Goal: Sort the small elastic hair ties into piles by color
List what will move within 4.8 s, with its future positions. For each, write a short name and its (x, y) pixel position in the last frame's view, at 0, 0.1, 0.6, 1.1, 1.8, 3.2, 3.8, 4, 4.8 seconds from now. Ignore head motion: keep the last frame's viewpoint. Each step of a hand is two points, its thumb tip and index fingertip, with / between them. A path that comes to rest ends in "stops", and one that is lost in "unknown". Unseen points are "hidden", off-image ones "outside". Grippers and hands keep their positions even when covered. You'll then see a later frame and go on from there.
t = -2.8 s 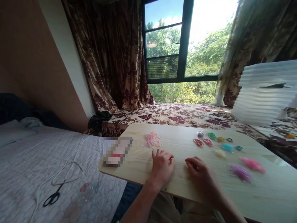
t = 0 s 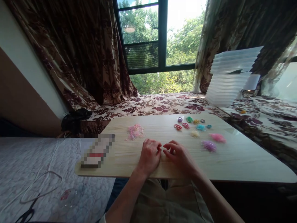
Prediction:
small pale yellow hair tie: (162, 148) (161, 148) (164, 148) (193, 132) hidden hidden hidden hidden hidden
left hand: (158, 148)/(161, 148) (158, 148)/(162, 148) (156, 146)/(160, 145) (155, 145)/(159, 143) (157, 146)/(160, 148) (137, 137)/(140, 137) (137, 139)/(141, 139) stops
right hand: (164, 149)/(162, 148) (165, 149)/(162, 149) (167, 147)/(165, 150) (192, 130)/(192, 133) (169, 144)/(167, 145) stops

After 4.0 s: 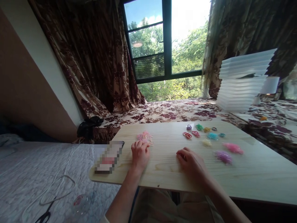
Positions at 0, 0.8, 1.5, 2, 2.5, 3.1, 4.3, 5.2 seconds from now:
small light blue hair tie: hidden hidden hidden (168, 154) (172, 156) (175, 156) (210, 140) hidden
left hand: (145, 148)/(150, 147) (147, 149)/(151, 148) (150, 149)/(151, 151) (166, 153)/(168, 157) (168, 155)/(171, 158) stops
right hand: (179, 154)/(176, 157) (179, 154)/(177, 157) (179, 154)/(176, 156) (179, 154)/(177, 157) (177, 158)/(173, 155) (177, 156)/(175, 160) (206, 140)/(209, 137) (180, 154)/(178, 157)

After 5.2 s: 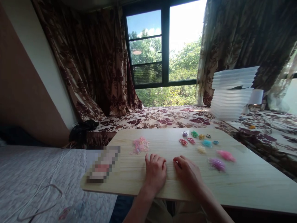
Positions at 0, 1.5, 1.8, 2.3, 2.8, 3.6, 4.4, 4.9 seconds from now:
left hand: (164, 162)/(167, 164) (165, 162)/(167, 164) (165, 163)/(167, 165) (157, 161)/(160, 159) (141, 159)/(142, 153) (143, 160)/(144, 157) (138, 156)/(141, 156) (138, 155)/(140, 159)

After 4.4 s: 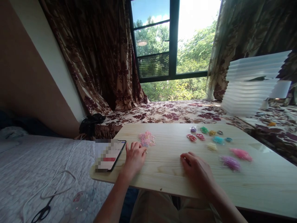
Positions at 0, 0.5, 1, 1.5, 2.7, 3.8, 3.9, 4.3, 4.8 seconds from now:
small pale translucent hair tie: hidden hidden hidden (165, 150) (176, 157) (214, 144) (215, 142) hidden hidden
left hand: (144, 150)/(147, 150) (144, 149)/(146, 153) (145, 147)/(148, 151) (162, 151)/(165, 154) (172, 155)/(175, 159) (170, 156)/(173, 155) (170, 155)/(173, 155) (169, 155)/(172, 156) (150, 150)/(152, 151)
right hand: (183, 157)/(181, 159) (183, 157)/(180, 158) (183, 156)/(180, 159) (183, 156)/(181, 159) (181, 158)/(177, 157) (215, 144)/(213, 146) (213, 141)/(216, 143) (192, 152)/(190, 152) (185, 156)/(182, 158)

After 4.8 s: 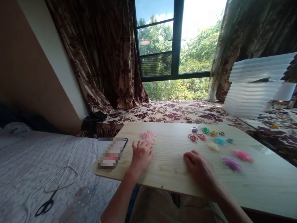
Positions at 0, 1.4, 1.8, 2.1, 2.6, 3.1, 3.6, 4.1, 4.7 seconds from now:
small pink hair tie: hidden hidden hidden hidden (149, 150) (177, 158) (180, 159) (183, 158) (248, 165)
left hand: (152, 149)/(154, 150) (140, 149)/(143, 149) (140, 148)/(142, 150) (142, 146)/(143, 151) (147, 149)/(149, 153) (174, 159)/(177, 162) (176, 159)/(179, 163) (169, 154)/(174, 155) (171, 155)/(174, 157)
right hand: (187, 156)/(183, 158) (186, 156)/(183, 159) (186, 156)/(184, 158) (186, 157)/(184, 159) (186, 156)/(183, 159) (183, 160)/(179, 156) (184, 159)/(181, 161) (186, 158)/(184, 162) (251, 166)/(247, 165)

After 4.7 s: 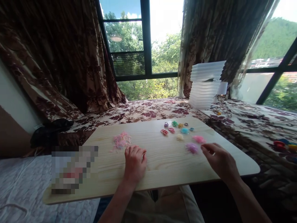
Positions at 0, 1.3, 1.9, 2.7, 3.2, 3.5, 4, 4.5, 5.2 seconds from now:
small purple hair tie: hidden hidden hidden hidden hidden (128, 154) (149, 154) (154, 155) (194, 148)
left hand: (143, 152)/(147, 153) (142, 151)/(144, 152) (114, 153)/(118, 151) (114, 154)/(115, 157) (113, 152)/(116, 156) (126, 155)/(128, 157) (146, 156)/(149, 155) (146, 154)/(150, 153) (140, 157)/(144, 155)
right hand: (202, 146)/(200, 146) (166, 153)/(164, 154) (156, 155)/(155, 158) (156, 155)/(155, 157) (156, 154)/(155, 158) (156, 155)/(154, 158) (155, 156)/(151, 153) (156, 155)/(153, 159) (196, 149)/(193, 148)

